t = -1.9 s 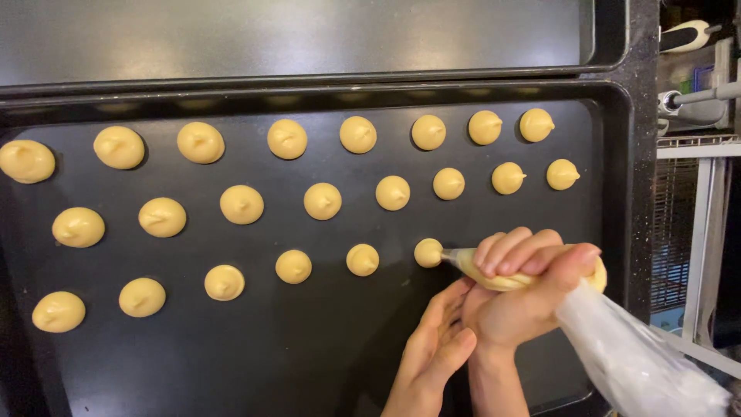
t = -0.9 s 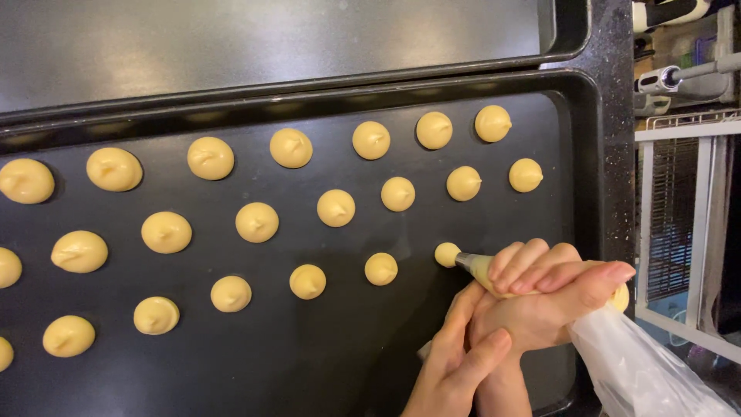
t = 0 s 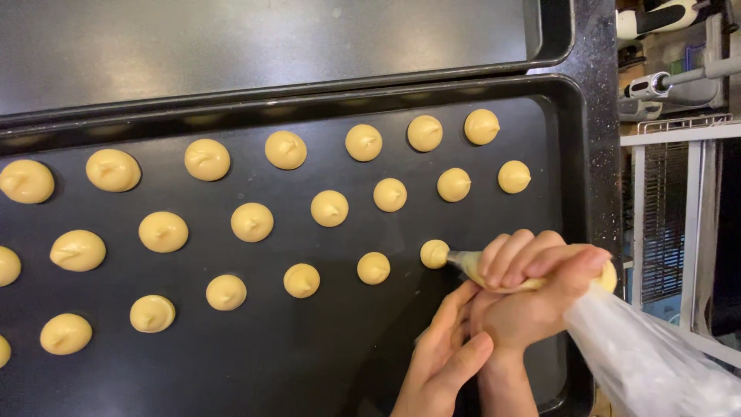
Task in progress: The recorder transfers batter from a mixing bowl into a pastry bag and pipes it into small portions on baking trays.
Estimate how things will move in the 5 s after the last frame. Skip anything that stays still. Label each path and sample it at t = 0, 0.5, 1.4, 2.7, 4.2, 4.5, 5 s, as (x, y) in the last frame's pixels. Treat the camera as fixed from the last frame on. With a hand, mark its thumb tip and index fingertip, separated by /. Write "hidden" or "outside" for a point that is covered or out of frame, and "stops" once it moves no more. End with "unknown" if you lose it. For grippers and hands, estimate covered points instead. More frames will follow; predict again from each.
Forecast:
clear pastry bag with yellow batter: (586, 303) (626, 301) (638, 289) hidden outside outside outside
left hand: (482, 341)/(485, 280) (529, 334)/(522, 270) (529, 337)/(517, 269) unknown
right hand: (617, 263)/(542, 274) (667, 269)/(583, 268) (684, 252)/(587, 256) unknown

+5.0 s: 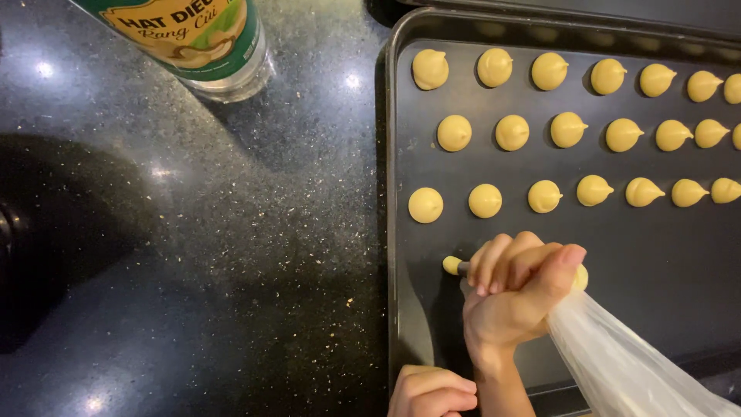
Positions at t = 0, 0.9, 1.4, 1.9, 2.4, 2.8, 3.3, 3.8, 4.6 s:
clear pastry bag with yellow batter: (572, 310) (566, 309) (576, 300) (568, 301) (539, 341) (553, 279) (680, 344) outside (728, 247)
left hand: (471, 402)/(467, 397) (459, 414)/(454, 416) (446, 416)/(439, 410) (451, 412)/(442, 409) (440, 407)/(440, 399) (434, 408)/(439, 402) (413, 411)/(417, 391) unknown
right hand: (585, 258)/(522, 286) (581, 255)/(513, 283) (575, 242)/(519, 279) (563, 239)/(517, 278) (504, 279)/(495, 301) (499, 218)/(501, 234) (619, 287)/(604, 306) outside (607, 165)/(559, 224)

